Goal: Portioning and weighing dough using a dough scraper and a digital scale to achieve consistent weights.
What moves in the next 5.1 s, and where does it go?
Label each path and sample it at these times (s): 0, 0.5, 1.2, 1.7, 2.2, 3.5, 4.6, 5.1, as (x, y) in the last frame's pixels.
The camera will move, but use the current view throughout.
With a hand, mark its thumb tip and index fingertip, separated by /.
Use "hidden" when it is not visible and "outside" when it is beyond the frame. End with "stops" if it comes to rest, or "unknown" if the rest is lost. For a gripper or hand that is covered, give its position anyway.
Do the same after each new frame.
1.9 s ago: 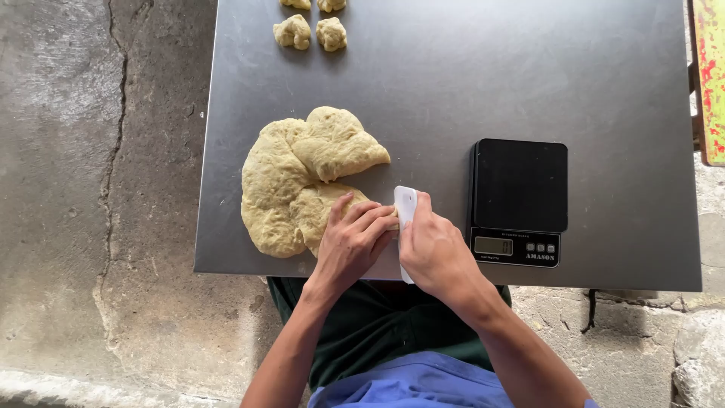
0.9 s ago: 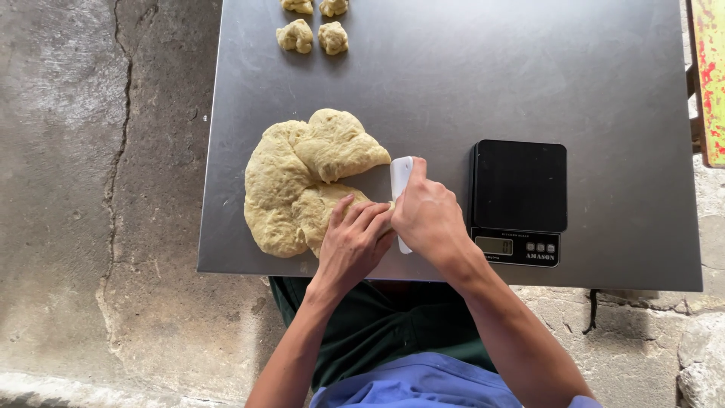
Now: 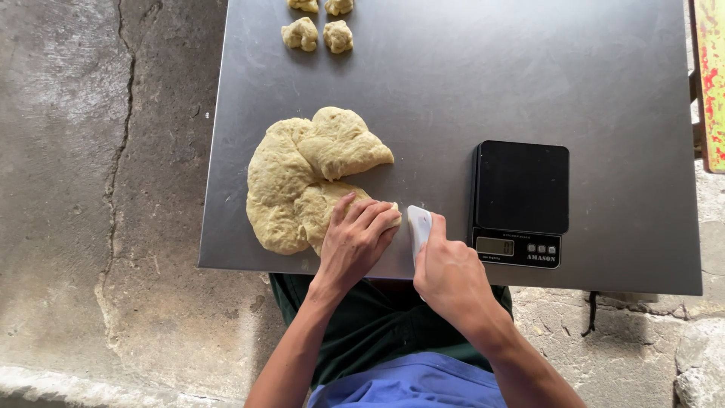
white plastic dough scraper: (419, 236) (432, 239) (397, 234) (396, 235) (397, 234) (423, 214) (506, 226) (502, 220)
small dough piece: hidden (414, 217) (413, 215) (421, 221) (517, 188) (522, 181) stops
left hand: (396, 224)/(396, 215) (397, 227)/(397, 215) (405, 243)/(395, 215) (381, 230)/(376, 231) (381, 229)/(375, 236) (395, 228)/(390, 224) (390, 215)/(395, 208) (408, 226)/(420, 212)
right hand: (429, 248)/(429, 228) (430, 234)/(442, 214) (414, 232)/(418, 203) (422, 234)/(418, 213) (516, 201)/(524, 174) (417, 260)/(411, 227) (521, 260)/(538, 239) (518, 254)/(526, 222)

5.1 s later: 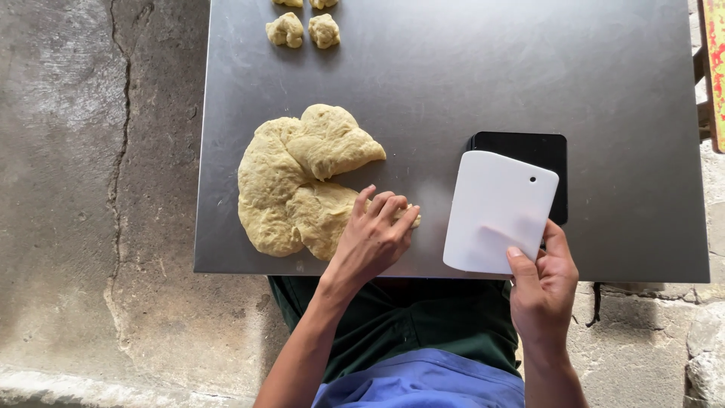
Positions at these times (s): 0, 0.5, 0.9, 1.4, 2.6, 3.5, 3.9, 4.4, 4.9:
white plastic dough scraper: (498, 214) (480, 220) (459, 224) (434, 227) (418, 227) (404, 217) (401, 216) (397, 212) (395, 196)
left hand: (403, 223)/(415, 209) (406, 221)/(406, 212) (393, 224)/(405, 210) (394, 221)/(394, 216) (389, 226)/(393, 217) (384, 219)/(393, 220) (383, 219)/(388, 223) (384, 218)/(391, 220) (385, 222)/(392, 218)
right hand: (515, 249)/(523, 215) (491, 250)/(498, 220) (470, 245)/(472, 222) (441, 249)/(446, 216) (422, 246)/(429, 209) (408, 259)/(421, 190) (408, 258)/(417, 188) (406, 255)/(407, 187) (403, 229)/(404, 165)

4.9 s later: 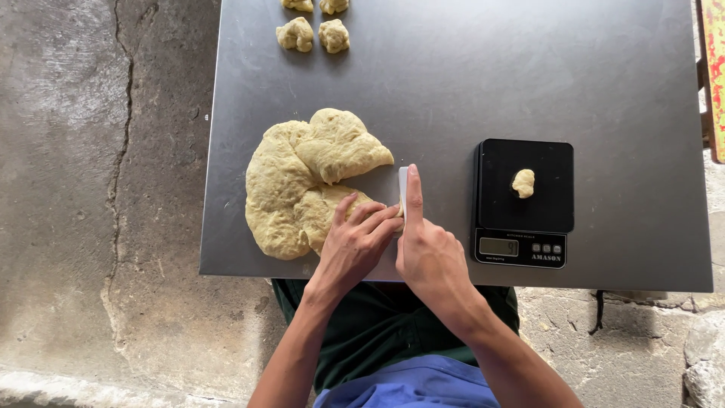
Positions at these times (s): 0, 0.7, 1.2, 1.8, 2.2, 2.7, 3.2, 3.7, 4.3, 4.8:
white plastic dough scraper: (403, 202) (407, 215) (406, 206) (403, 211) (408, 239) stops
small dough piece: hidden hidden hidden hidden hidden hidden hidden (487, 202) (534, 187) (535, 188)
left hand: (392, 228)/(399, 223) (395, 228)/(401, 221) (391, 224)/(400, 224) (387, 228)/(403, 200) (382, 231)/(408, 208) (392, 230)/(410, 212) (393, 231)/(410, 216) stops
right hand: (411, 235)/(412, 171) (419, 255)/(416, 189) (423, 249)/(416, 179) (418, 264)/(415, 197) (376, 280)/(414, 206) (411, 247)/(407, 209) (412, 226)/(409, 219) (491, 210)/(491, 201) (552, 200)/(542, 178) (552, 204)/(547, 186)

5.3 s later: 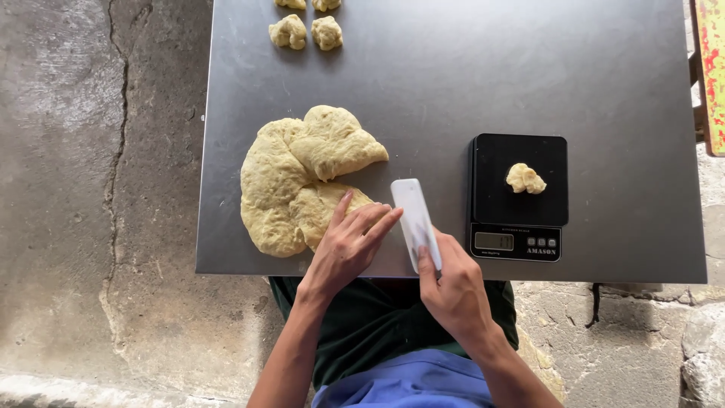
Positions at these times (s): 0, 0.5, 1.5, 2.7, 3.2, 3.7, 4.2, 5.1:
white plastic dough scraper: (416, 224) (421, 221) (489, 220) (413, 229) (410, 228) (405, 224) (400, 219) (392, 192)
left hand: (378, 225)/(398, 210) (391, 239)/(392, 203) (392, 228)/(402, 209) (389, 221)/(387, 219) stops
right hand: (422, 249)/(422, 225) (428, 246)/(424, 237) (486, 254)/(491, 238) (424, 251)/(442, 201) (419, 250)/(432, 202) (411, 255)/(427, 200) (406, 253)/(419, 198) (404, 225)/(408, 170)

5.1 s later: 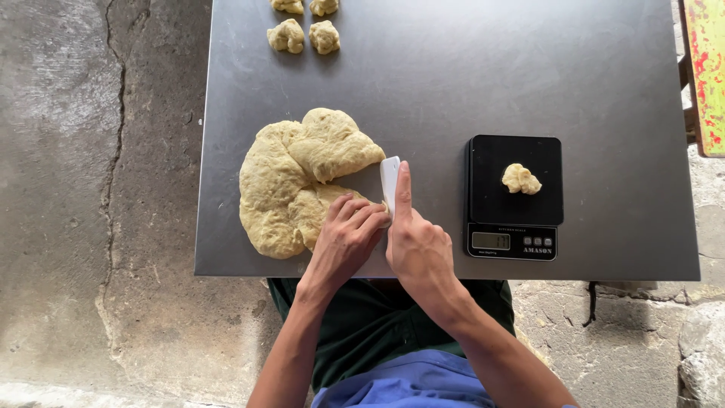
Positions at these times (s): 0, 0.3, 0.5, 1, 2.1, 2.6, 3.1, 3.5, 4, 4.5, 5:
white plastic dough scraper: (390, 193) (390, 201) (394, 222) (398, 211) (445, 220) (432, 223) (411, 224) stops
small dough piece: hidden hidden hidden hidden (399, 200) (401, 206) (392, 217) (394, 221) (418, 239) (487, 204) (518, 194)
left hand: (383, 224)/(386, 219) (384, 222)/(386, 218) (385, 221)/(386, 217) (385, 222)/(387, 218) (390, 219)/(394, 196) (391, 213)/(398, 201) (388, 221)/(393, 209) (390, 223)/(396, 217) (412, 243)/(417, 220) (375, 231)/(376, 205) (376, 230)/(378, 208)
right hand: (402, 225)/(405, 171) (405, 248)/(397, 192) (412, 272)/(399, 216) (411, 245)/(410, 191) (449, 239)/(477, 194) (438, 234)/(466, 186) (414, 239)/(445, 201) (412, 241)/(429, 203) (414, 253)/(416, 223) (482, 217)/(497, 191) (511, 199)/(517, 182)

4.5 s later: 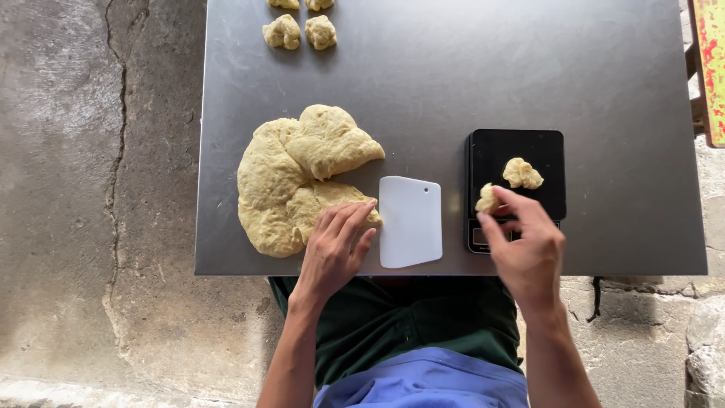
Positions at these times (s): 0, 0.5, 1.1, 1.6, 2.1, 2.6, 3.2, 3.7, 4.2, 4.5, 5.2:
white plastic dough scraper: (410, 221) (410, 221) (410, 221) (410, 221) (411, 222) (413, 251) (485, 263) (492, 268) (461, 252) (437, 244) (415, 238)
small dough piece: (487, 199) (519, 188) stops
left hand: (374, 228)/(374, 202) (375, 227)/(376, 205) (374, 228)/(381, 223) (375, 229)/(380, 225) (375, 230)/(380, 227) (367, 231)/(382, 225) (375, 220)/(379, 204) (407, 218)/(406, 211) (391, 218)/(390, 218) (391, 225)/(393, 217) (391, 222)/(387, 225)
right hand: (482, 213)/(497, 186) (512, 194)/(518, 177) (405, 247)/(398, 242) (404, 245)/(399, 242) (399, 248)/(396, 215) (434, 282)/(401, 249) (493, 276)/(505, 255) (521, 258)/(523, 244) (470, 257)/(480, 222) (444, 248)/(449, 209) (422, 244)/(426, 196)

